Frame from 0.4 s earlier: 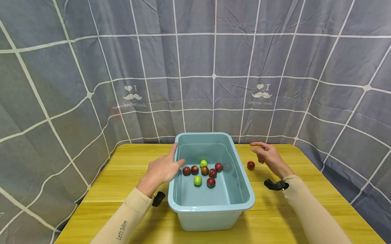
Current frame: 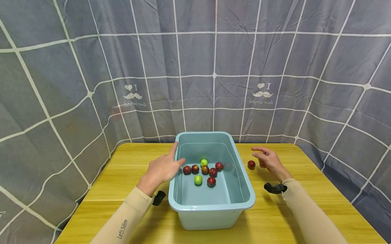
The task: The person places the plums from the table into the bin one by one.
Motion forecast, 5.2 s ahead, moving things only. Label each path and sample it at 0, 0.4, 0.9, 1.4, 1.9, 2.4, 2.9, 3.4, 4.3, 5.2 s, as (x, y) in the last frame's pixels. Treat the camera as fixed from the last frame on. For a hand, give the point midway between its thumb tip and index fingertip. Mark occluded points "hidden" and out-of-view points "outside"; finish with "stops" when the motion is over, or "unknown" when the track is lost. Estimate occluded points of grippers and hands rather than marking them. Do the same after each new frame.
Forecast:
dark red plum: (252, 165) (252, 165) (252, 165) (252, 165) (251, 165) (251, 165) (251, 165) (251, 159) (244, 145) (231, 134)
right hand: (250, 152) (251, 156) (250, 160) (250, 162) (248, 163) (248, 164) (249, 163) (247, 159) (241, 145) (228, 135)

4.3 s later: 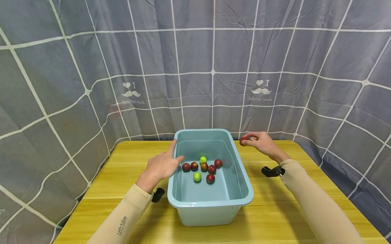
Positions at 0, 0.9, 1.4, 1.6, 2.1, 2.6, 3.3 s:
dark red plum: (243, 142) (230, 131) (217, 133) (212, 135) (200, 142) (192, 151) (186, 160)
right hand: (240, 142) (227, 132) (213, 134) (208, 136) (196, 145) (189, 155) (183, 164)

